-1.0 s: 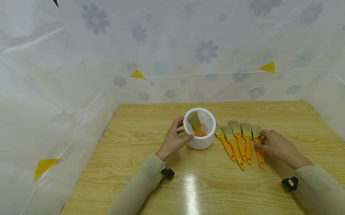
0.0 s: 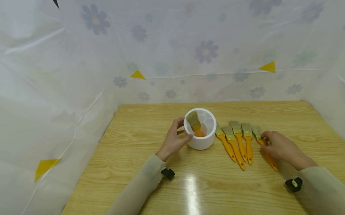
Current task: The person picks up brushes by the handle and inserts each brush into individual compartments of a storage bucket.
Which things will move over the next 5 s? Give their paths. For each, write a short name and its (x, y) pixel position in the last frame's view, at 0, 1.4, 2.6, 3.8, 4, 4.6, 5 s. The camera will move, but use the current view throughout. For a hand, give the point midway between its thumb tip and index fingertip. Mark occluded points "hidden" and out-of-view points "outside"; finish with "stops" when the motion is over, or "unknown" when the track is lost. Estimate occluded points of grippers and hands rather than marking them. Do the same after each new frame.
orange-handled paintbrush: (263, 145) (271, 147) (274, 148) stops
right hand: (262, 142) (268, 143) (271, 143) (267, 141) stops

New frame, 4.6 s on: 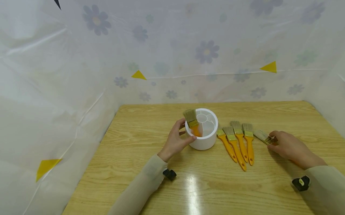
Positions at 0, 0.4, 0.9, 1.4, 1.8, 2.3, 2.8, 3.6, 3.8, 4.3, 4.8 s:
orange-handled paintbrush: (276, 147) (276, 147) (276, 147) (276, 147) (277, 147) (278, 145) (274, 142) (269, 138) (268, 137) (266, 136) (264, 135)
right hand: (270, 142) (270, 142) (271, 142) (271, 141) (271, 141) (272, 139) (267, 137) (263, 132) (263, 132) (261, 131) (259, 130)

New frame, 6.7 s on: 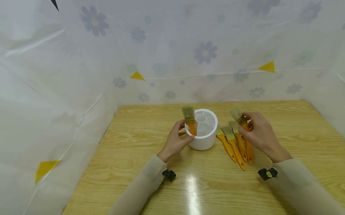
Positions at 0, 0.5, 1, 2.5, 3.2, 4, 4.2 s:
orange-handled paintbrush: (247, 128) (240, 125) (236, 123) (228, 120) (224, 119) (221, 117) (220, 116)
right hand: (242, 121) (236, 119) (232, 116) (224, 113) (220, 112) (217, 110) (216, 108)

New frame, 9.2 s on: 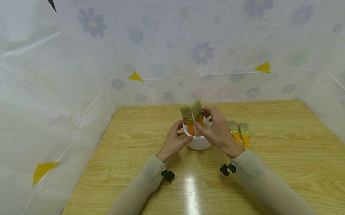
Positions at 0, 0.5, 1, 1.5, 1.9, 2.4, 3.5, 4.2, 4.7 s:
orange-handled paintbrush: (201, 122) (201, 124) (201, 126) (201, 127) (201, 128) (201, 128) (196, 128) stops
right hand: (199, 118) (200, 119) (200, 122) (201, 124) (200, 125) (200, 125) (207, 127) (220, 126) (233, 126)

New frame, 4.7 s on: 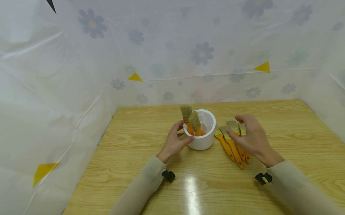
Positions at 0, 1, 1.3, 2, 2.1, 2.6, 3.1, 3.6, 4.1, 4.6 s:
orange-handled paintbrush: (247, 154) (247, 154) (247, 154) (247, 154) (247, 154) (247, 154) (247, 154) (246, 142) stops
right hand: (233, 126) (246, 126) (247, 126) (247, 128) (247, 129) (246, 130) (245, 132) (244, 134) (244, 135) (246, 137)

